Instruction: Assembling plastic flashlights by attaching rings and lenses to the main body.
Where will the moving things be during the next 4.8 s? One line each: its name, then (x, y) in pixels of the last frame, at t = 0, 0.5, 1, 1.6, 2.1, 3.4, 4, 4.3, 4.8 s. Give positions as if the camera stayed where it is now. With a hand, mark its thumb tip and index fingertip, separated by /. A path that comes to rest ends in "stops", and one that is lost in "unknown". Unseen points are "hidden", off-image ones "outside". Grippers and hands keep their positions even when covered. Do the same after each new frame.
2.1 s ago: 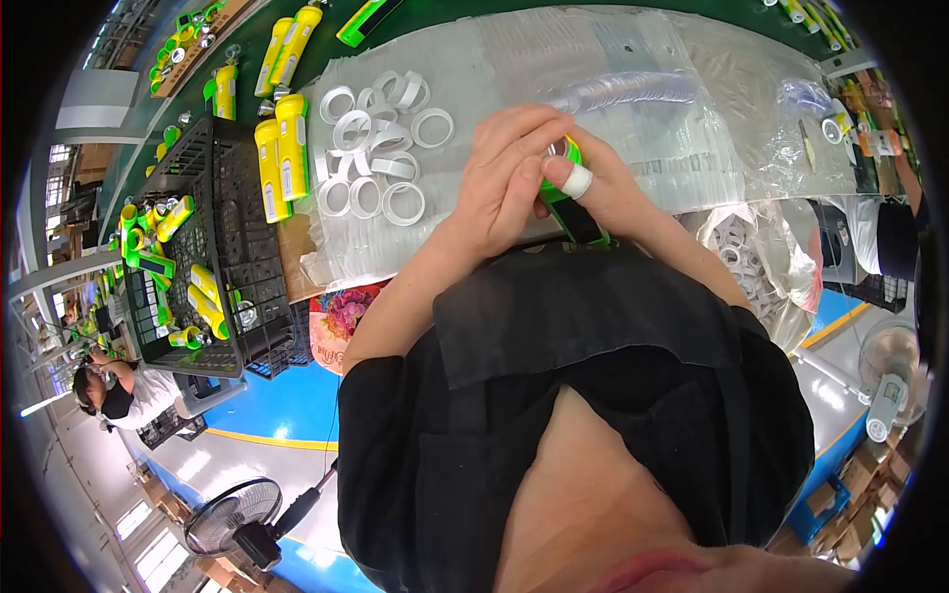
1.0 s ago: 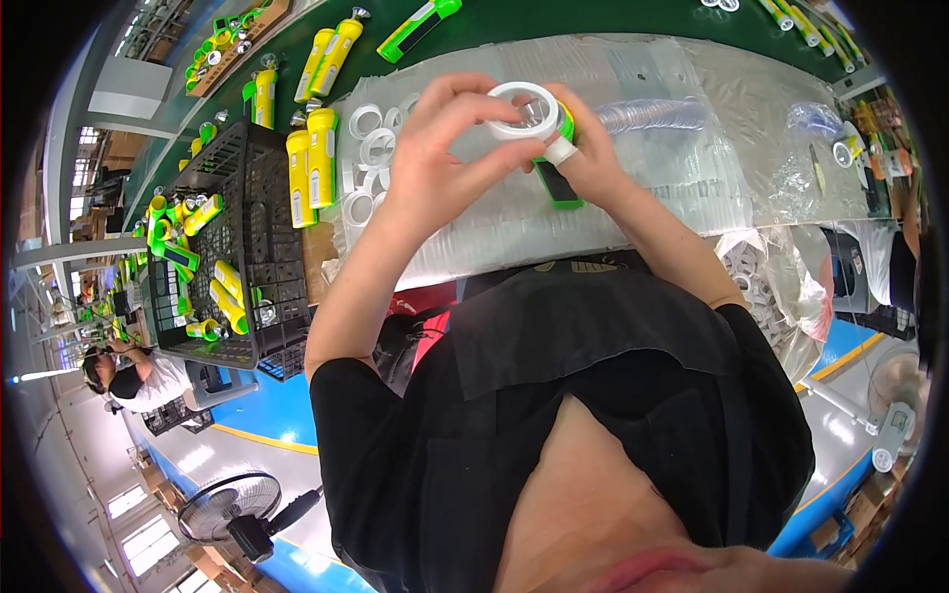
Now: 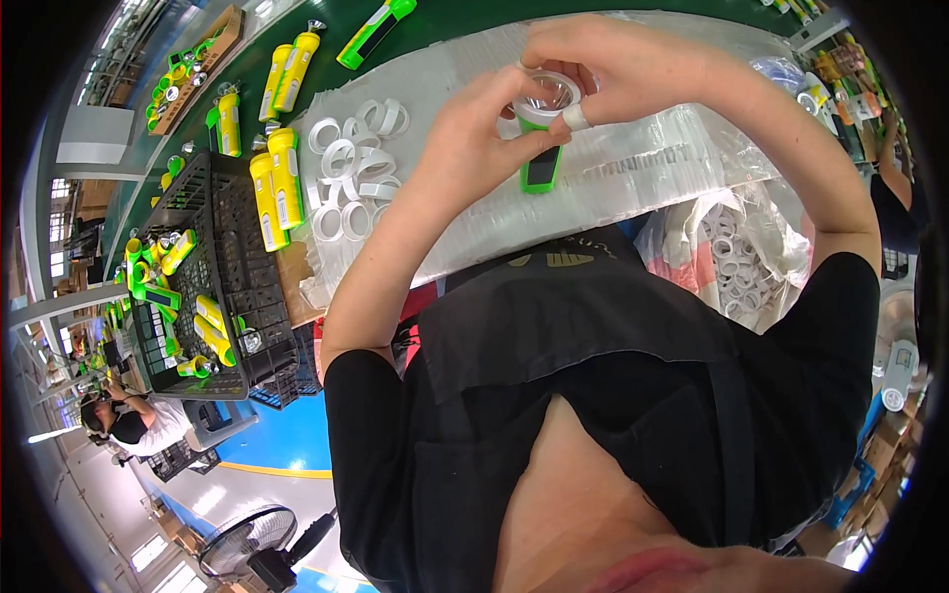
green and yellow flashlight: (541, 148) (544, 149) (545, 151) (522, 131) (493, 56) hidden hidden hidden hidden
green and yellow flashlight: (375, 31) (375, 31) (375, 31) (375, 31) (375, 31) (549, 201) (544, 199) (559, 205) (582, 185)
white plastic ring: (544, 96) (551, 89) (550, 91) (505, 95) (497, 66) hidden hidden hidden hidden
clear plastic lens: (544, 95) (547, 91) (550, 87) (507, 91) (499, 71) hidden hidden hidden hidden
left hand: (564, 136)/(546, 97) (563, 124)/(544, 87) (571, 122)/(551, 85) (526, 124)/(498, 89) (535, 92)/(517, 13) (523, 124)/(524, 101) (471, 129)/(514, 122) (535, 172)/(551, 135) (525, 126)/(507, 89)
right hand: (567, 118)/(550, 81) (550, 114)/(575, 68) (541, 129)/(561, 71) (495, 177)/(513, 109) (494, 69)/(454, 29) (511, 160)/(503, 138) (518, 182)/(498, 143) (522, 167)/(505, 144) (575, 128)/(545, 118)

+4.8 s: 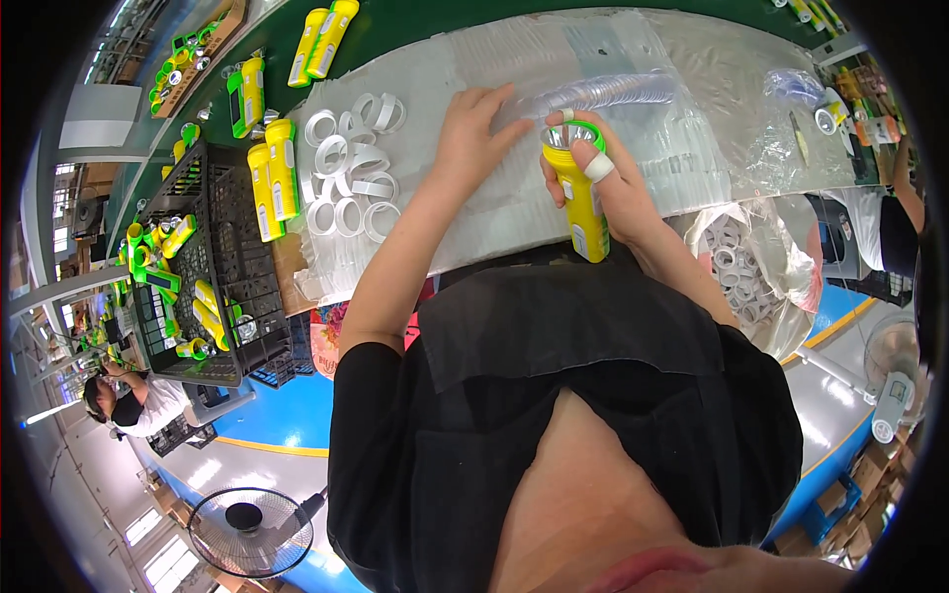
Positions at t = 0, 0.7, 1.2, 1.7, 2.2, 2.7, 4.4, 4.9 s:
green and yellow flashlight: (580, 193) (545, 216) (512, 209) (518, 210) (516, 184) (521, 180) (521, 124) (519, 129)
clear plastic lens: hidden (520, 177) (481, 176) (494, 168) (493, 157) (504, 160) (513, 90) (506, 100)
left hand: (529, 124)/(512, 84) (505, 195)/(530, 149) (448, 191)/(476, 145) (467, 179)/(496, 132) (463, 162)/(481, 108) (453, 145)/(486, 105) (426, 88)/(405, 50) (371, 116)/(386, 104)
right hand: (576, 134)/(547, 120) (515, 192)/(492, 161) (481, 185)/(454, 158) (488, 177)/(464, 154) (493, 175)/(466, 132) (514, 177)/(472, 135) (507, 113)/(484, 70) (490, 118)/(479, 86)

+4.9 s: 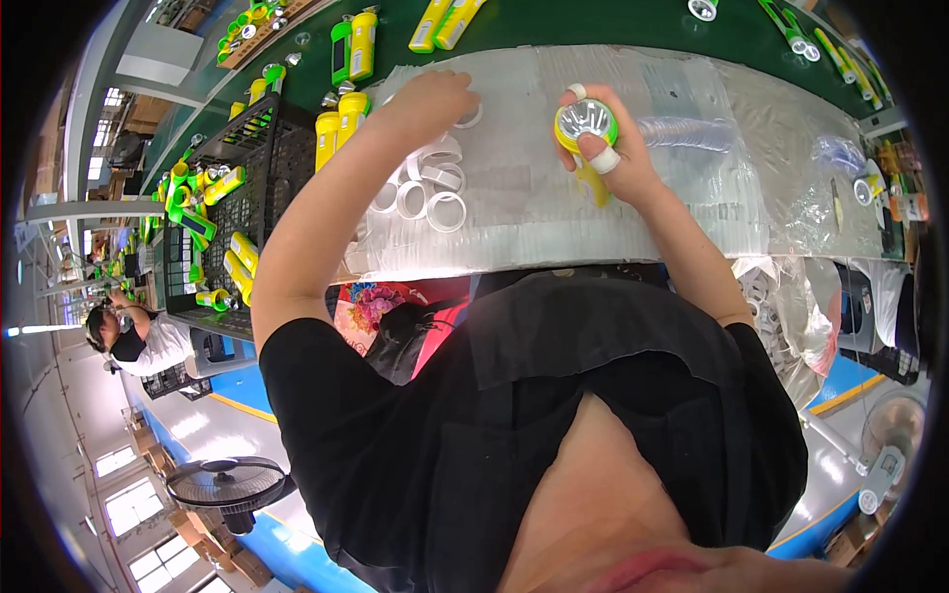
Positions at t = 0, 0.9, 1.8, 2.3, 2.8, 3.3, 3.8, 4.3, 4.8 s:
green and yellow flashlight: (590, 151) (604, 159) (617, 175) (619, 175) (615, 167) (630, 98) outside outside hidden
green and yellow flashlight: (460, 21) (460, 21) (460, 21) (460, 21) (460, 21) (460, 21) outside (620, 92) (597, 213)
white plastic ring: (466, 108) (606, 111) (637, 115) (639, 119) (635, 107) (685, 98) (680, 26) outside hidden
clear plastic lens: (586, 122) (605, 110) (626, 110) (638, 110) hidden hidden hidden hidden hidden
left hand: (445, 111)/(461, 102) (592, 152)/(593, 112) (644, 153)/(629, 109) (650, 147)/(629, 104) (644, 144)/(628, 104) (614, 145)/(625, 62) (510, 24)/outside (593, 86)/(581, 58) (559, 129)/(588, 136)
right hand: (568, 136)/(562, 104) (625, 136)/(616, 86) (630, 121)/(663, 95) (660, 138)/(643, 68) (631, 115)/(653, 87) (652, 72)/(639, 42) outside (624, 29)/(589, 33) (577, 171)/(563, 150)

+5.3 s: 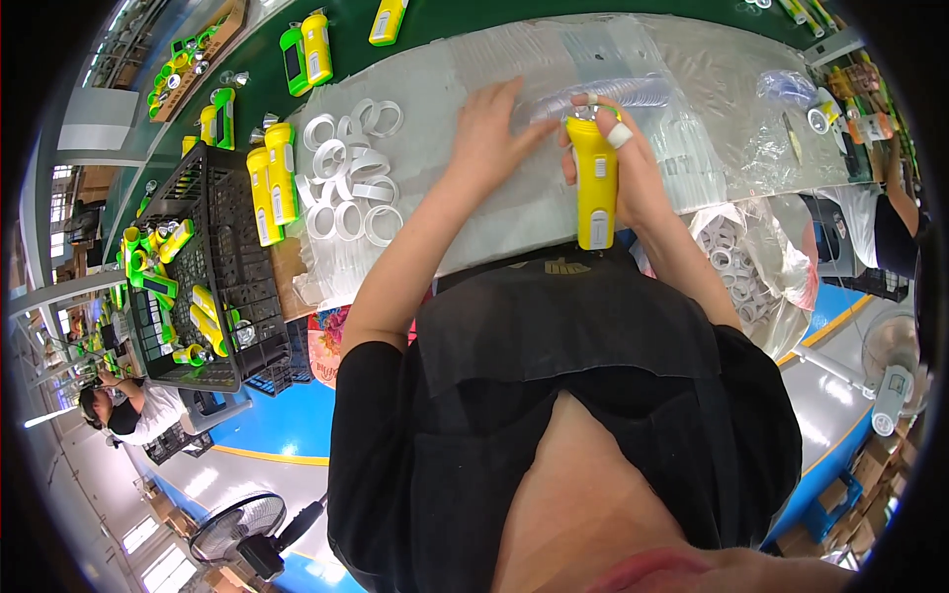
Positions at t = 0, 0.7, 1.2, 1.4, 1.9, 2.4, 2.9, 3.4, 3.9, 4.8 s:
green and yellow flashlight: (595, 181) (543, 187) (495, 154) (494, 136) (498, 131) (515, 136) (533, 141) (537, 147) (536, 134) outside
green and yellow flashlight: (389, 19) (389, 19) (389, 19) (389, 19) (389, 19) (389, 19) (389, 19) (389, 19) (389, 19) outside
white plastic ring: (384, 119) (384, 119) (384, 119) (389, 116) (452, 68) (489, 86) (538, 89) (549, 82) (560, 84) outside
clear plastic lens: hidden (525, 138) (490, 112) (488, 95) (486, 92) (492, 86) (540, 85) (551, 81) (563, 78) hidden
left hand: (545, 116)/(518, 74) (507, 147)/(525, 112) (455, 118)/(466, 77) (415, 112)/(419, 69) (456, 100)/(439, 77) (502, 125)/(500, 85) (562, 124)/(540, 85) (564, 114)/(543, 78) (561, 136)/(518, 19) outside
right hand: (600, 109)/(573, 98) (518, 143)/(499, 135) (487, 119)/(464, 102) (480, 104)/(462, 87) (473, 106)/(461, 83) (504, 102)/(488, 53) (559, 105)/(550, 69) (544, 109)/(573, 55) (555, 92)/(559, 46) outside

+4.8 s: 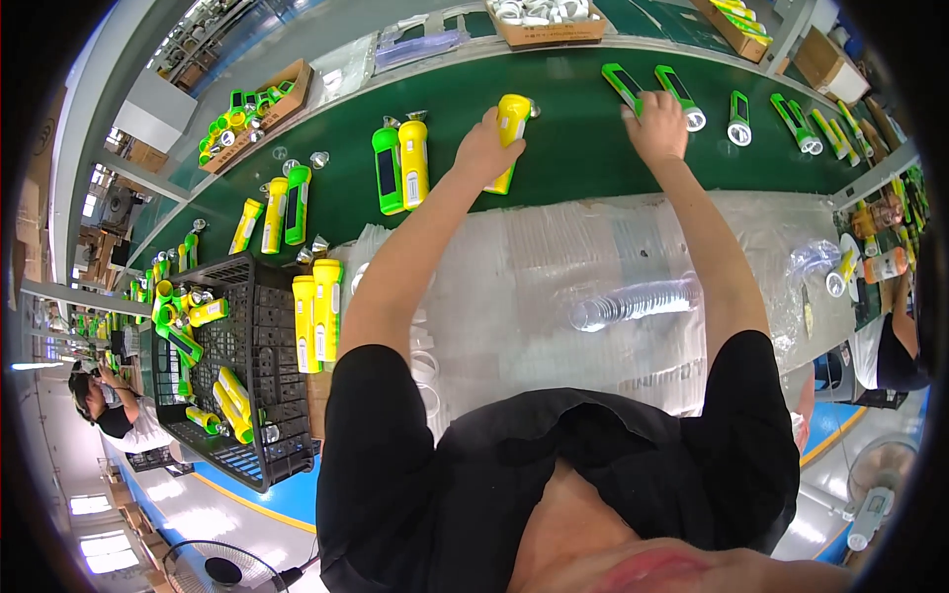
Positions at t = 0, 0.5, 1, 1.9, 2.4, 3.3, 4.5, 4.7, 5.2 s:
green and yellow flashlight: (627, 90) (658, 112) stops
green and yellow flashlight: (506, 142) (579, 353) (551, 457) (610, 405) (569, 426) (527, 339) (556, 344) (561, 349) (589, 429)
white plastic ring: (661, 200) (677, 136) stops
white plastic ring: hidden (417, 271) (417, 271) (417, 271) (417, 271) (469, 284) (569, 292) (574, 303) (643, 445)
clear plastic lens: hidden hidden hidden hidden (555, 359) (523, 287) (570, 293) (576, 294) hidden
left hand: (523, 145)/(490, 105) (523, 224)/(559, 217) (547, 383)/(557, 365) (570, 309)/(565, 268) (538, 369)/(566, 330) (470, 288)/(461, 260) (574, 327)/(564, 296) (579, 327)/(567, 296) (565, 425)/(595, 337)
right hand: (623, 103)/(643, 93) (584, 305)/(556, 271) (535, 399)/(513, 363) (623, 334)/(598, 315) (550, 369)/(534, 347) (512, 301)/(503, 268) (565, 295)/(592, 258) (567, 320)/(581, 276) (604, 404)/(589, 353)

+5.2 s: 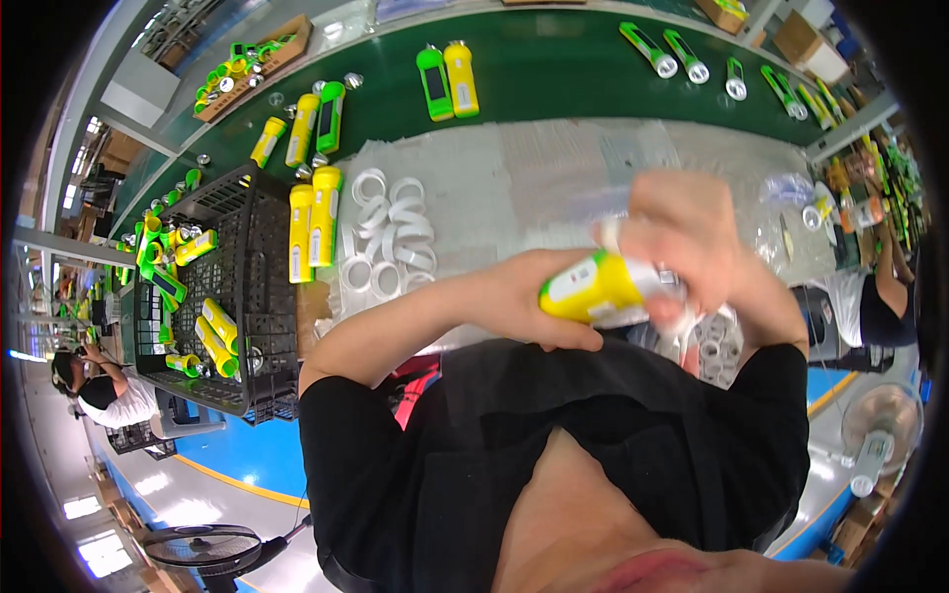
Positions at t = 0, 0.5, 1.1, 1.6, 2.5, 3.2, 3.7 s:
green and yellow flashlight: (605, 289) (609, 35) (612, 29) hidden hidden hidden hidden
green and yellow flashlight: (461, 80) (472, 73) (540, 135) (566, 283) (621, 286) (545, 264) (535, 208)
white plastic ring: (664, 289) (642, 51) (620, 47) hidden hidden hidden hidden
white plastic ring: (406, 193) (406, 193) (406, 193) (406, 193) (406, 193) (406, 193) (420, 167)
clear plastic lens: hidden hidden hidden hidden (571, 197) (548, 180) (528, 166)
left hand: (577, 298)/(597, 221) (465, 115)/(502, 80) (542, 199)/(563, 162) (525, 182)/(553, 195) (575, 216)/(575, 177) (518, 222)/(536, 195) (435, 174)/(428, 145)
right hand: (623, 236)/(604, 181) (629, 36)/(644, 42) (518, 85)/(512, 105) (551, 242)/(528, 230) (618, 227)/(594, 216) (525, 220)/(505, 205) (518, 172)/(506, 152)

